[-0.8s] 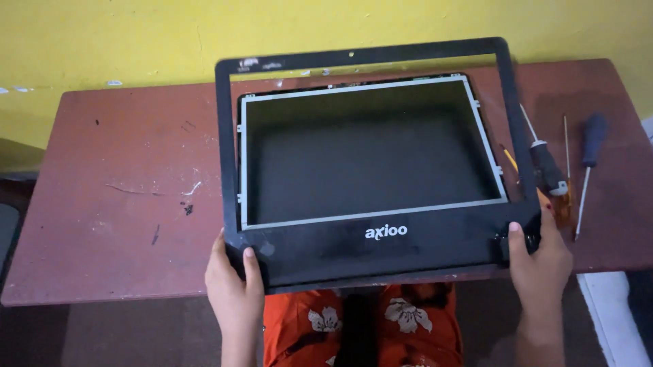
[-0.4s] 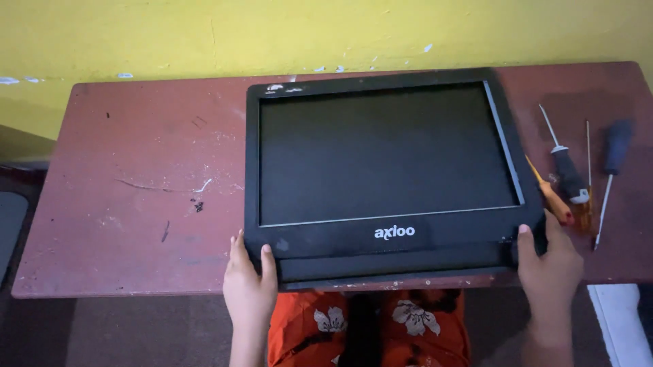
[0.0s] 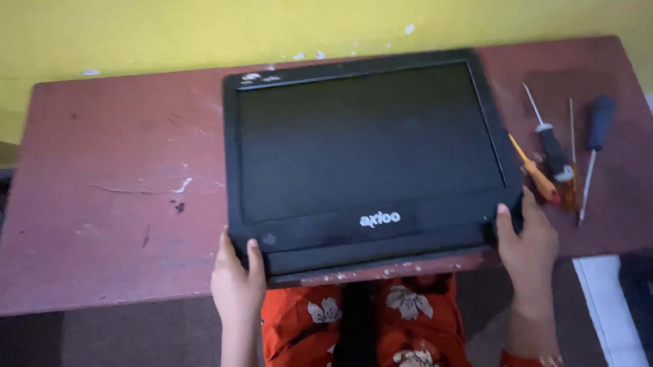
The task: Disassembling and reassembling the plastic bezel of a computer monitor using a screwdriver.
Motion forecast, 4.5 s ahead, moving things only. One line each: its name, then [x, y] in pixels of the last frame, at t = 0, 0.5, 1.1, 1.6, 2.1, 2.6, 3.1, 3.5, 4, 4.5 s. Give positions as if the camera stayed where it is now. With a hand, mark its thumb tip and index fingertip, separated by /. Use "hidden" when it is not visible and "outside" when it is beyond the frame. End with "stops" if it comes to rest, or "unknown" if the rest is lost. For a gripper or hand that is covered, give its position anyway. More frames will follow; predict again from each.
black plastic Axioo bezel: [379, 217] [375, 215] [378, 216] [380, 212] [394, 281] [390, 288] [389, 293] [385, 288] [384, 289] [375, 280]
monitor body with LCD panel: [359, 151] [359, 151] [359, 151] [361, 157] [382, 212] [376, 216] [376, 220] [372, 216] [374, 216] [367, 214]
left hand: [251, 244]/[225, 230] [258, 233]/[225, 205] [269, 228]/[238, 200] [254, 230]/[231, 210] [257, 264]/[233, 247] [339, 108]/[332, 118] [337, 111]/[329, 121] [251, 115]/[247, 133] [239, 115]/[238, 131] [226, 114]/[227, 131]
right hand: [504, 209]/[523, 186] [551, 186]/[548, 179] [506, 185]/[512, 182] [491, 149]/[503, 153] [511, 205]/[537, 212] [361, 86]/[372, 100] [362, 95]/[370, 108] [452, 91]/[458, 109] [486, 85]/[482, 105] [487, 106]/[492, 135]

